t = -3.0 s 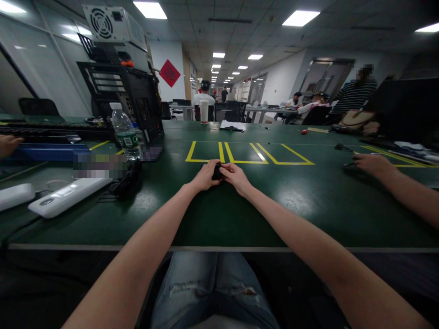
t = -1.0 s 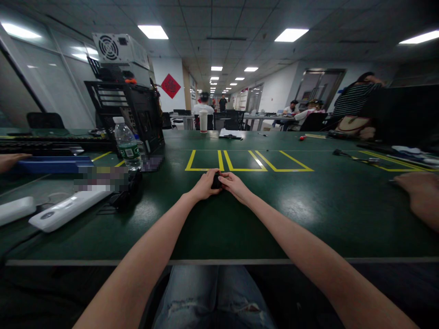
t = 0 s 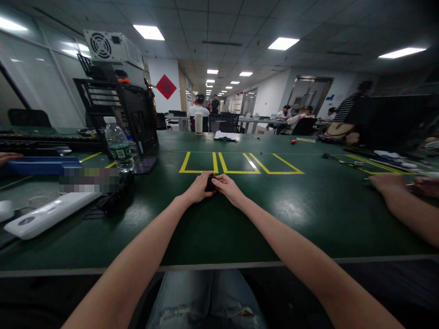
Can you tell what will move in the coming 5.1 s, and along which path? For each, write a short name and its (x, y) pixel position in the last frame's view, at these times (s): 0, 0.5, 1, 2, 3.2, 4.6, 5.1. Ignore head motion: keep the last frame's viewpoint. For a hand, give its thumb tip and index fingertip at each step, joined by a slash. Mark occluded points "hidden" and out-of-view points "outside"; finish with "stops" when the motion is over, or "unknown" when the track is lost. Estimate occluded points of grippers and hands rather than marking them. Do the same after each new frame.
small black device: (210, 184) (210, 183) (211, 184) (215, 172) stops
left hand: (213, 192)/(216, 176) (213, 192)/(216, 176) (214, 192)/(216, 175) (214, 181)/(220, 165) stops
right hand: (213, 182)/(214, 180) (213, 182)/(214, 179) (213, 182)/(214, 179) (217, 170)/(215, 168) stops

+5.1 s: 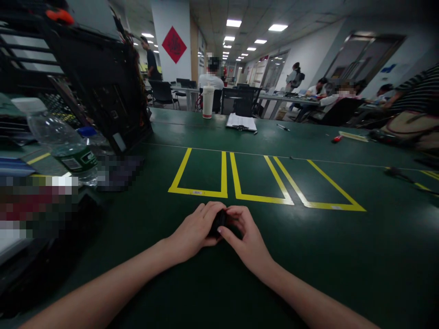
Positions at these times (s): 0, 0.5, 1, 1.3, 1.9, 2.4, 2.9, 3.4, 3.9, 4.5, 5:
right hand: (223, 228)/(225, 214) (222, 236)/(220, 226) (221, 238)/(220, 225) (221, 234)/(221, 218) (222, 234)/(223, 218) (223, 235)/(223, 221) (223, 239)/(220, 224) (223, 233)/(220, 223) (222, 234)/(224, 216) (223, 233)/(224, 218) (224, 236)/(223, 224)

